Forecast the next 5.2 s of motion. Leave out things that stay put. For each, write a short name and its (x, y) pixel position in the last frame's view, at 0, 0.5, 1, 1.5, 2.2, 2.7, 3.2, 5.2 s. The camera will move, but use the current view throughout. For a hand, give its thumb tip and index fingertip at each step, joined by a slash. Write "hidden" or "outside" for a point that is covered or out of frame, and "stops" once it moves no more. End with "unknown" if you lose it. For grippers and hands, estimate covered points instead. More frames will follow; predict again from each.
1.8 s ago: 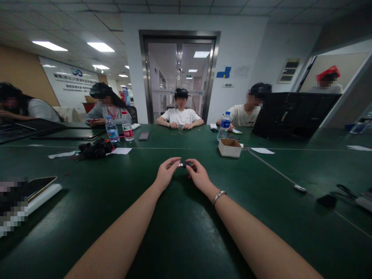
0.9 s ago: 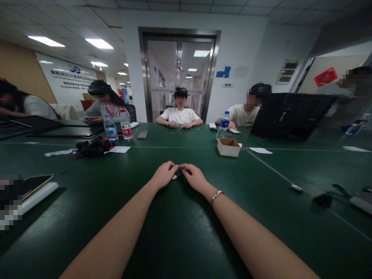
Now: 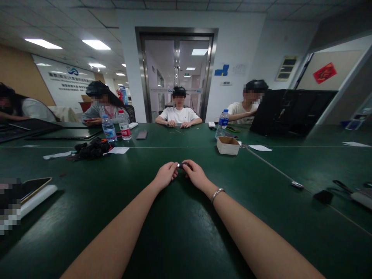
left hand: (179, 164)/(180, 166) (181, 166)/(178, 164) (179, 165)/(178, 167) (178, 162)/(177, 170) (179, 164)/(177, 172) (178, 163)/(177, 172) (179, 164)/(177, 172) (69, 188)/(66, 194)
right hand: (184, 165)/(181, 164) (184, 165)/(182, 164) (184, 166)/(181, 164) (184, 165)/(181, 163) (183, 167)/(181, 164) (183, 167)/(180, 164) (183, 167)/(181, 164) (271, 179)/(272, 179)

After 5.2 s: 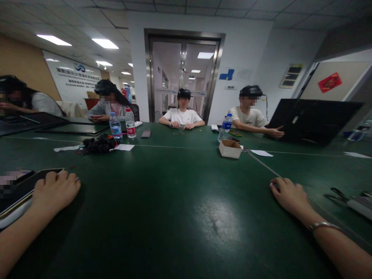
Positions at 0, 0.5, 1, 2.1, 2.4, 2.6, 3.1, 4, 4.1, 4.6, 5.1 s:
small black plastic adapter: hidden hidden (187, 173) (191, 169) (190, 169) (190, 169) (190, 169) stops
left hand: (78, 180)/(75, 185) (79, 180)/(81, 175) (76, 180)/(77, 178) (182, 170)/(184, 170) (181, 167)/(183, 167) (181, 167)/(184, 166) (182, 167)/(183, 167) (182, 167)/(183, 164) (182, 168)/(183, 164) (179, 164)/(180, 167) (179, 164)/(178, 170)
right hand: (270, 183)/(270, 184) (191, 175)/(191, 174) (179, 176)/(181, 173) (186, 174)/(186, 170) (187, 174)/(184, 168) (186, 173)/(183, 168) stops

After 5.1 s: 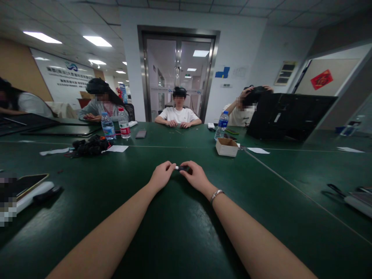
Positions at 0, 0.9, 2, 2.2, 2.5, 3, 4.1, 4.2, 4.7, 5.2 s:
left hand: (175, 164)/(174, 170) (174, 163)/(174, 172) (174, 162)/(169, 177) (177, 163)/(173, 171) (176, 165)/(175, 169) (173, 160)/(172, 175) (176, 165)/(176, 172) (177, 168)/(176, 165) (176, 168)/(175, 164) (175, 163)/(173, 174)

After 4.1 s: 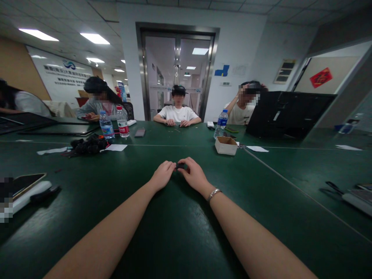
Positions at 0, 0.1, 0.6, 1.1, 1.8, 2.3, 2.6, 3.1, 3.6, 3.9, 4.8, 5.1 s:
small silver USB drive: (176, 166) (175, 165) (175, 165) (175, 167) (175, 167) (176, 166) (176, 166) (175, 166) (176, 173) (179, 171) (310, 182) (304, 183)
left hand: (175, 163)/(175, 171) (176, 167)/(175, 164) (176, 167)/(174, 163) (174, 161)/(173, 173) (174, 161)/(174, 173) (175, 162)/(174, 171) (175, 162)/(174, 172) (174, 161)/(174, 173) (177, 164)/(175, 175) (141, 171)/(136, 168) (123, 174)/(126, 172) (170, 168)/(172, 168)
right hand: (181, 169)/(178, 165) (181, 169)/(179, 165) (181, 169)/(179, 164) (181, 170)/(178, 165) (181, 170)/(178, 166) (181, 169)/(179, 165) (181, 169)/(179, 165) (181, 170)/(179, 165) (176, 175)/(175, 172) (178, 171)/(177, 172) (310, 176)/(302, 181) (306, 177)/(297, 182)

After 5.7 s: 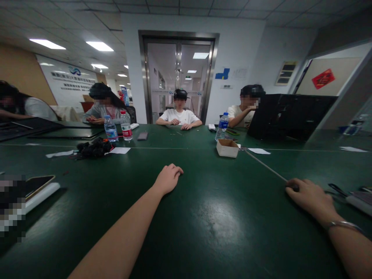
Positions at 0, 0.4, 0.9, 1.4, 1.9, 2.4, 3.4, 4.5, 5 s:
left hand: (180, 173)/(184, 174) (180, 172)/(183, 172) (179, 165)/(179, 164) (175, 161)/(175, 159) (177, 165)/(174, 164) (177, 164)/(175, 164) (177, 165)/(175, 165) (177, 167)/(177, 164) (180, 168)/(176, 165)
right hand: (286, 185)/(287, 186) (287, 184)/(290, 188) (223, 174)/(222, 173) (169, 173)/(171, 173) (178, 174)/(179, 168) (181, 169)/(180, 164) (180, 169)/(180, 164) unknown

